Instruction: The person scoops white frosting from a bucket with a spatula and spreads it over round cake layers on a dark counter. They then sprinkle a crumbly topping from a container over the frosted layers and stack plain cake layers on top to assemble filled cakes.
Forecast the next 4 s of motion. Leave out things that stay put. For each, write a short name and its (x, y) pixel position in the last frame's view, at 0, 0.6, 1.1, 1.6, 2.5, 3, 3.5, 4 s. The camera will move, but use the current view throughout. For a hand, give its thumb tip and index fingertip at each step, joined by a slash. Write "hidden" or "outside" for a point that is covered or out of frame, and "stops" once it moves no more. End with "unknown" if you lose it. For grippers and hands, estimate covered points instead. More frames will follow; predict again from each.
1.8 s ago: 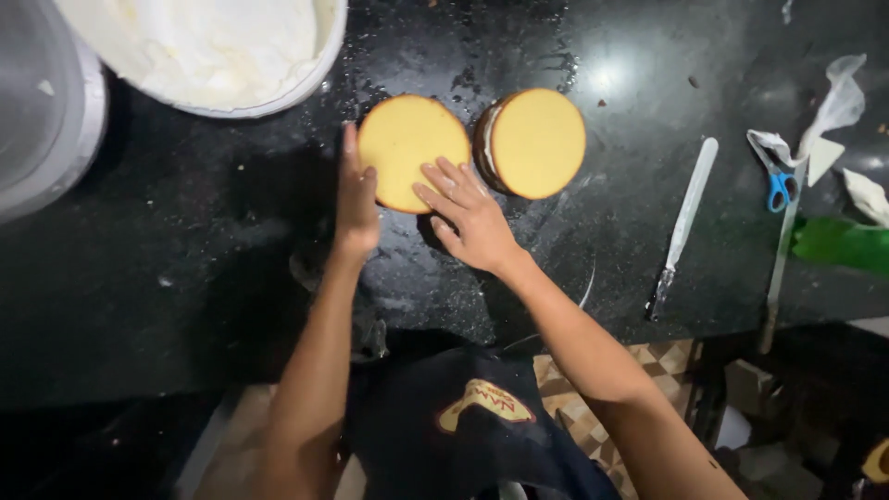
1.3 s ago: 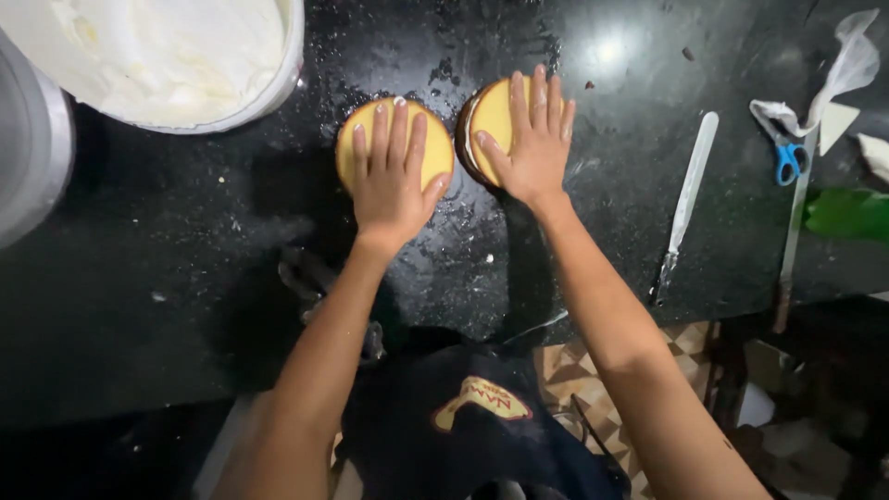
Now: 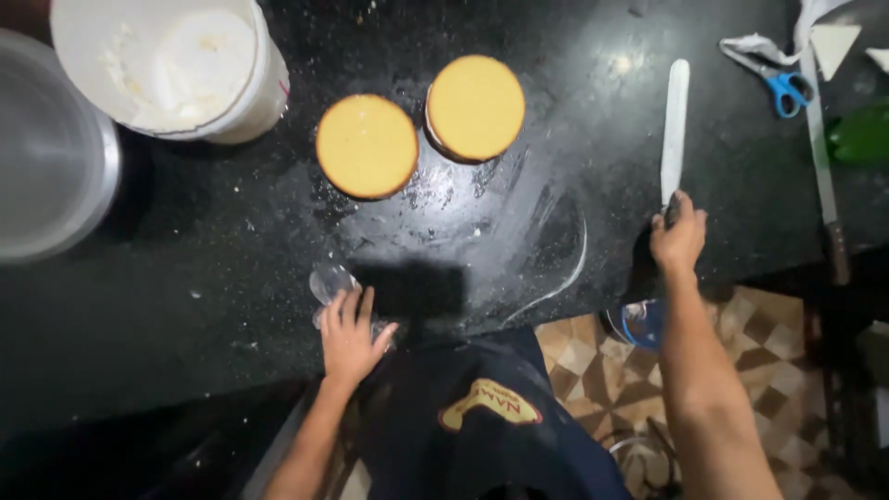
round yellow cake layer: (475, 106) (475, 106) (475, 106) (475, 106) (475, 106) (475, 106) (475, 106) (412, 74)
long metal icing spatula: (674, 156) (577, 203) (619, 284) (146, 2) (110, 58) (112, 34) (349, 99) (581, 190)
dark wiping cloth: (338, 294) (595, 239) (494, 230) stops
left hand: (392, 323)/(366, 287) (604, 211)/(555, 193) (401, 237)/(380, 223) (145, 88)/(133, 85) (137, 110)/(111, 83) (149, 105)/(127, 83) (183, 151)/(151, 129) (405, 41)/(387, 7)
right hand: (653, 219)/(681, 193) (565, 291)/(566, 277) (596, 278)/(591, 256) (306, 21)/outside (180, 62)/(174, 27) (181, 15)/outside (380, 150)/(387, 101) (587, 230)/(594, 202)

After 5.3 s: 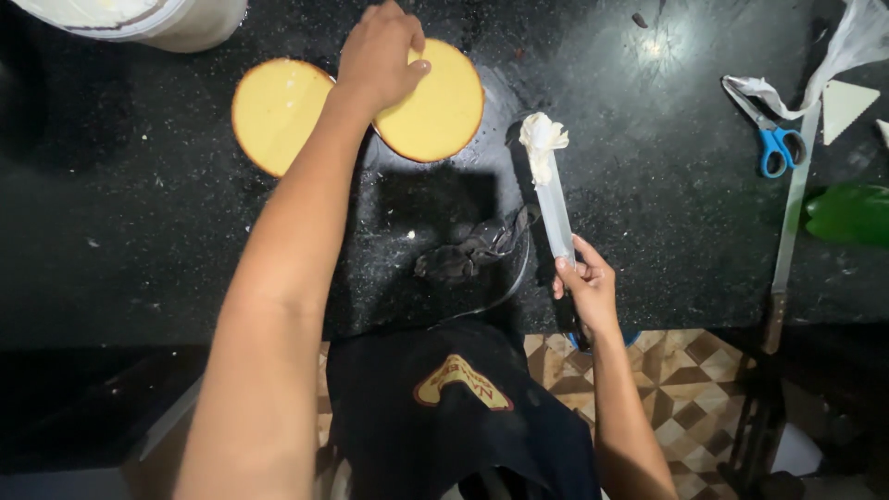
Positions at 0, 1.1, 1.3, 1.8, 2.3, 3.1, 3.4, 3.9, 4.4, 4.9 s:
round yellow cake layer: (428, 100) (299, 250) (285, 253) (223, 245) (197, 260) (355, 323) (349, 336) (359, 328) (369, 322) (387, 299)
long metal icing spatula: (558, 229) (466, 154) (457, 49) outside (304, 26) (494, 141) (488, 147) (485, 146) (480, 144) (537, 106)
left hand: (423, 70)/(415, 43) (269, 277)/(264, 265) (235, 277)/(228, 267) (163, 278)/(163, 266) (135, 290)/(127, 270) (334, 359)/(328, 342) (342, 369)/(337, 355) (350, 360)/(345, 345) (357, 355)/(353, 339) (377, 321)/(376, 304)
right hand: (558, 263)/(565, 237) (497, 210)/(499, 174) (484, 144)/(488, 97) outside (346, 92)/(343, 49) (509, 191)/(511, 164) (511, 188)/(506, 164) (508, 185)/(506, 160) (505, 182)/(502, 155) (541, 165)/(539, 138)

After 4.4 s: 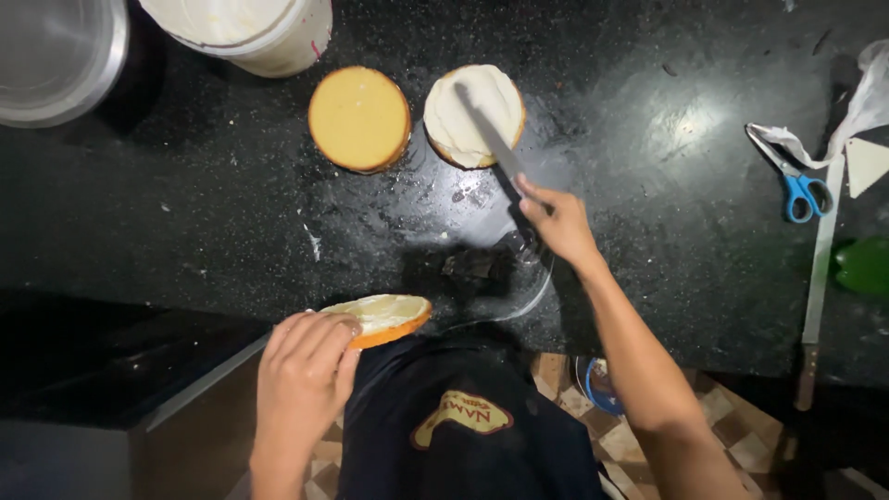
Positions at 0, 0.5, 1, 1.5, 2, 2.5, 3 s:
round yellow cake layer: (372, 319) (392, 297) (503, 119) (479, 101) (488, 106) stops
long metal icing spatula: (504, 158) (565, 123) (626, 146) (636, 153) (642, 146) (641, 173) (558, 200)
dark wiping cloth: (482, 260) (482, 260) (482, 260) (482, 260) (482, 260) (482, 260) (450, 267)
left hand: (354, 347)/(350, 330) (376, 315)/(376, 297) (486, 107)/(475, 91) (453, 76)/(439, 69) (513, 101)/(496, 46) (537, 166)/(524, 110) (440, 249)/(455, 246)
right hand: (528, 197)/(527, 171) (565, 183)/(565, 156) (609, 208)/(626, 179) (621, 215)/(637, 187) (621, 212)/(638, 184) (618, 228)/(638, 196) (553, 253)/(558, 237)

